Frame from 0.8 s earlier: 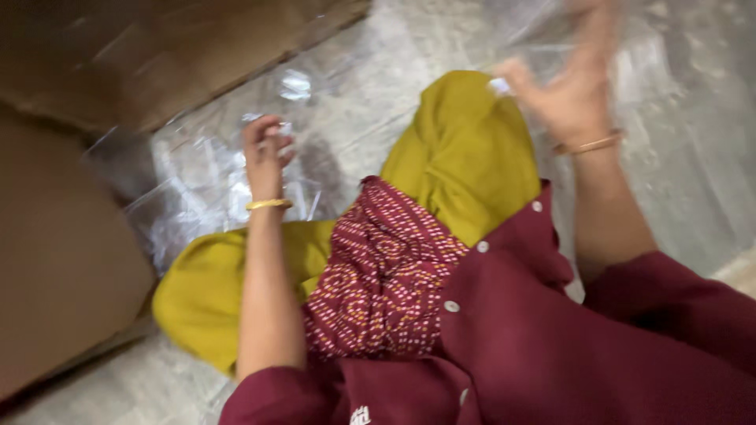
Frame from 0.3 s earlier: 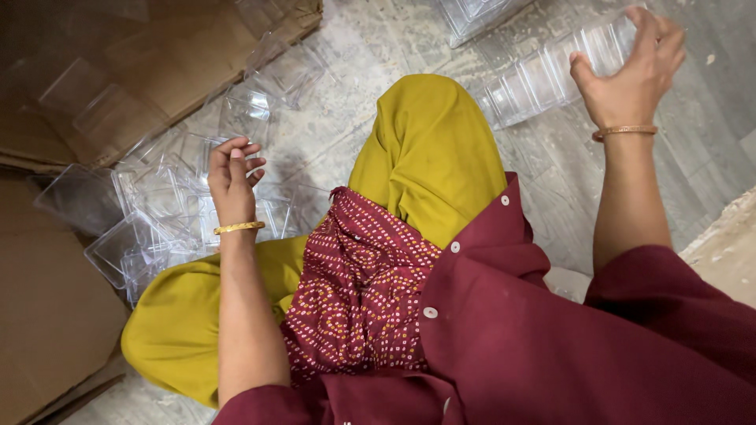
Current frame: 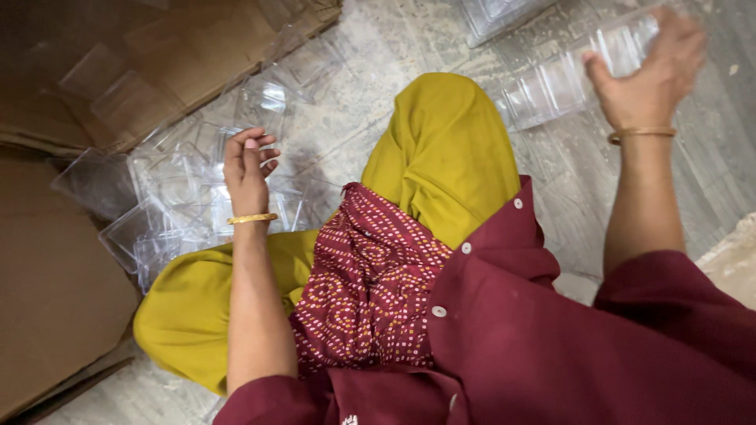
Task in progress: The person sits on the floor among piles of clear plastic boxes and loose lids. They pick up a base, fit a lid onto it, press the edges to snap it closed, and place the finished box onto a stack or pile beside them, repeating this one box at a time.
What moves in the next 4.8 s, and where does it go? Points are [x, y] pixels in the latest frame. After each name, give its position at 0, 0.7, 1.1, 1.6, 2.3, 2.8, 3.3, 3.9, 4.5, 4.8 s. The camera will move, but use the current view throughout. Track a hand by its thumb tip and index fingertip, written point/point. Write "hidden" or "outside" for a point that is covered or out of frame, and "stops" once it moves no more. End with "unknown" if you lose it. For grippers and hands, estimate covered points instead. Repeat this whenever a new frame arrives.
clear plastic box with lid: [630, 42] [615, 56] stops
clear plastic box base: [317, 65] [311, 59] [219, 138] [225, 145] [291, 160] [292, 158] [299, 161] [656, 43] [678, 28] [640, 45]
clear plastic lid: [324, 60] [318, 52] [309, 98] [325, 99] [311, 144] [307, 153] [311, 158] [674, 38] [697, 23] [669, 35]
left hand: [250, 139]/[258, 133] [234, 126]/[240, 117] [171, 142]/[191, 116] [168, 149]/[203, 121] [242, 132]/[286, 126] [261, 134]/[299, 129] [270, 133]/[303, 128] [235, 141]/[258, 126] [251, 141]/[270, 134] [241, 134]/[258, 128]
right hand: [599, 62]/[666, 9] [339, 70]/[340, 61] [298, 141]/[298, 103] [342, 116]/[334, 102] [323, 189]/[294, 103] [322, 200]/[279, 112] [320, 209]/[283, 122] [619, 56]/outside [637, 39]/outside [353, 91]/[334, 60]

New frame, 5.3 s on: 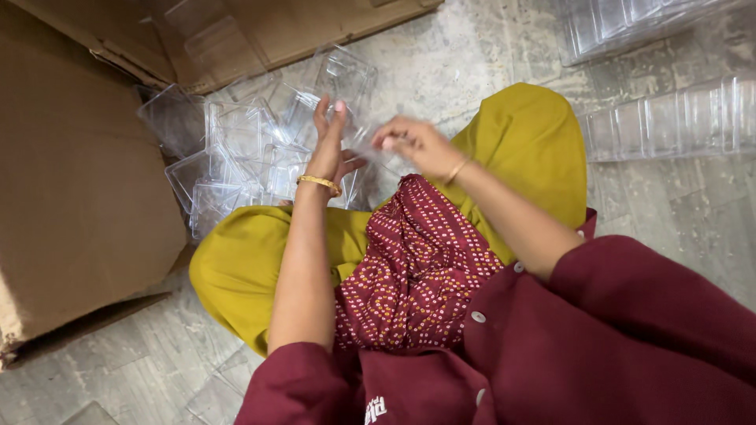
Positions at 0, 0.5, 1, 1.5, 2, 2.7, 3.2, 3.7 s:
clear plastic box base: [376, 146] [335, 131] [371, 154] [369, 148] [371, 148] [372, 152] outside outside
clear plastic lid: [383, 146] [397, 128] [395, 142] [388, 146] [390, 144] [389, 151] outside outside
left hand: [336, 106]/[327, 99] [304, 111]/[324, 98] [353, 124]/[380, 118] [361, 122]/[377, 111] [361, 119]/[379, 110] [358, 123]/[382, 110] [309, 115]/[320, 107] [310, 117]/[324, 112]
right hand: [386, 136]/[377, 131] [413, 127]/[404, 119] [398, 172]/[405, 128] [393, 195]/[388, 94] [391, 192]/[390, 90] [384, 201]/[379, 101] outside outside

